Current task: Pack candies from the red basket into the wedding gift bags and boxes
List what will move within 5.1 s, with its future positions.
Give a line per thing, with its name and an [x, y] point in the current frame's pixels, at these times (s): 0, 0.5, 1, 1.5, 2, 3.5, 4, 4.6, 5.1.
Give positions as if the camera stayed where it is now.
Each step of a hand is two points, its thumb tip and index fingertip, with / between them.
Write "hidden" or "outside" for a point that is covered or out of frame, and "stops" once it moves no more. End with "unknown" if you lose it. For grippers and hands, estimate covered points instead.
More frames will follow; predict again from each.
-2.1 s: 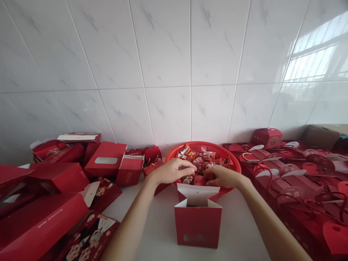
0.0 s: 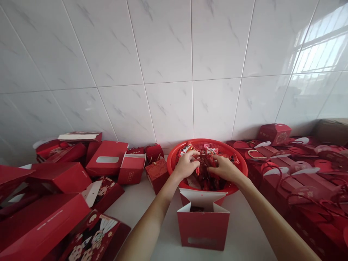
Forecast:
orange-red packet with gold print: hidden [214, 172] [216, 179] [214, 171] [214, 162] [205, 153] stops
left hand: [197, 164]/[201, 155] [197, 156]/[197, 147] [198, 156]/[198, 150] [198, 156]/[198, 151] [198, 159]/[199, 152] [206, 160]/[203, 149] [207, 158]/[206, 151] [205, 158]/[204, 149] [206, 161]/[203, 150]
right hand: [208, 169]/[209, 165] [206, 160]/[212, 166] [205, 172]/[209, 170] [205, 170]/[209, 166] [208, 161]/[209, 159] [212, 160]/[214, 157] [213, 158]/[215, 155] [210, 156]/[214, 160] [210, 155]/[213, 162]

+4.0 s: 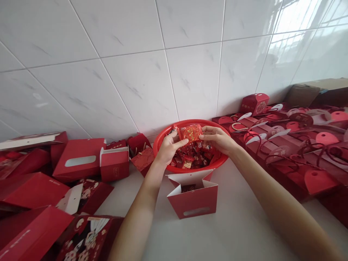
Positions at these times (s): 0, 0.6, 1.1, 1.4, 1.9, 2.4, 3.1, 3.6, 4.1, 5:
orange-red packet with gold print: [191, 133] [186, 131] [185, 131] [185, 131] [193, 127] [192, 128] [194, 127] [196, 125] [194, 127] [190, 155]
pale pink snack packet: hidden hidden hidden hidden hidden hidden hidden [184, 152] [177, 152] [176, 158]
left hand: [192, 139]/[191, 132] [191, 139]/[189, 130] [191, 142]/[188, 131] [193, 142]/[190, 131] [185, 166]/[185, 165] [192, 170]/[195, 157] [190, 158]/[193, 154] [186, 139]/[184, 136] [180, 134]/[177, 133] [185, 138]/[182, 135]
right hand: [198, 138]/[201, 134] [195, 136]/[200, 140] [195, 135]/[200, 142] [197, 133]/[202, 139] [202, 127]/[206, 132] [201, 128]/[206, 133] [202, 127]/[208, 132] [204, 125]/[208, 130] [200, 128]/[206, 133] [199, 127]/[197, 137]

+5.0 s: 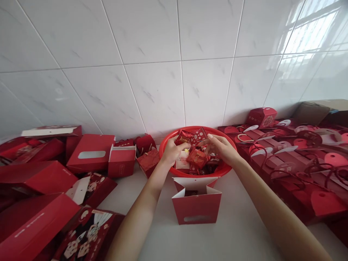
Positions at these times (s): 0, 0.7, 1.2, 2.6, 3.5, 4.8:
red flower-patterned candy packets: [200, 136] [203, 138] [203, 140] [202, 140] [204, 144] [199, 145]
left hand: [191, 144]/[189, 141] [198, 143]/[194, 151] [198, 144]/[195, 154] unknown
right hand: [206, 135]/[202, 144] [205, 139]/[211, 143] [204, 140]/[209, 143] [200, 146]/[199, 143] [198, 151]/[199, 147] [203, 142]/[203, 140]

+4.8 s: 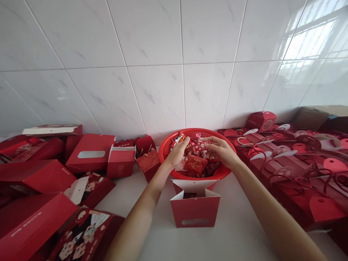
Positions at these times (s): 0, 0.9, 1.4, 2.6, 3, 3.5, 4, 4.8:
orange-red packet with gold print: [196, 165] [190, 146] [188, 144] stops
red flower-patterned candy packets: [199, 146] [204, 140] [204, 141] [204, 141] [204, 142] [205, 141] [205, 149] [207, 141]
red candy packet with white dots: hidden hidden hidden [190, 147] [189, 145] [189, 146] [182, 139] [183, 140]
left hand: [192, 135]/[189, 149] [204, 154]/[195, 163] [196, 176]/[198, 165] [199, 155]/[194, 140] [195, 157]/[189, 130] [193, 155]/[190, 131] [191, 143]/[180, 126] [189, 143]/[187, 130]
right hand: [203, 143]/[203, 141] [209, 138]/[212, 139] [209, 139]/[212, 140] [208, 139]/[211, 140] [207, 141]/[210, 143] [208, 139]/[212, 140] [202, 141]/[201, 144] [203, 138]/[202, 139]

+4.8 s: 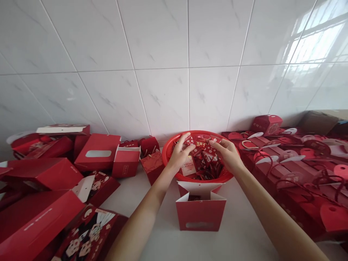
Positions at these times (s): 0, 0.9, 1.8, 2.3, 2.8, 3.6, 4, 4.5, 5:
red flower-patterned candy packets: [212, 144] [214, 142] [219, 142] [222, 143] [217, 143] [216, 147] [216, 149] [214, 147] [213, 150]
left hand: [194, 145]/[192, 132] [188, 142]/[181, 130] unknown
right hand: [209, 140]/[207, 141] [207, 144]/[210, 146] [213, 140]/[217, 141] [214, 141]/[218, 142] [212, 142]/[215, 142] [210, 144]/[214, 143] [209, 143]/[213, 143] [208, 143]/[211, 143] [207, 145]/[207, 145]

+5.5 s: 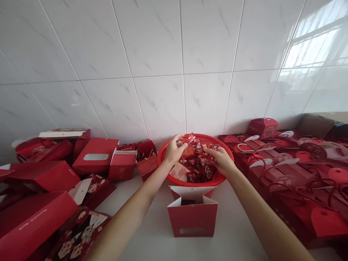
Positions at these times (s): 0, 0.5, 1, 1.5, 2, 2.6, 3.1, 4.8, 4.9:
red flower-patterned candy packets: [210, 150] [211, 150] [211, 152] [212, 150] [213, 151] [214, 151] [215, 149] [235, 131] [238, 130]
small dark red wrapped candy: hidden hidden [199, 148] [201, 145] [201, 146] [203, 146] [204, 145] [215, 130] [216, 129]
left hand: [188, 144]/[186, 136] [197, 172]/[204, 163] [192, 147]/[195, 146] [195, 149]/[198, 152] [194, 150]/[199, 149] [191, 162]/[197, 163] [198, 182]/[200, 177] unknown
right hand: [201, 148]/[204, 148] [205, 147]/[208, 146] [204, 144]/[207, 145] [202, 148]/[205, 146] [203, 148]/[207, 145] [204, 146]/[206, 145] [205, 146]/[209, 144] [219, 132]/[225, 134] [221, 131]/[228, 134]

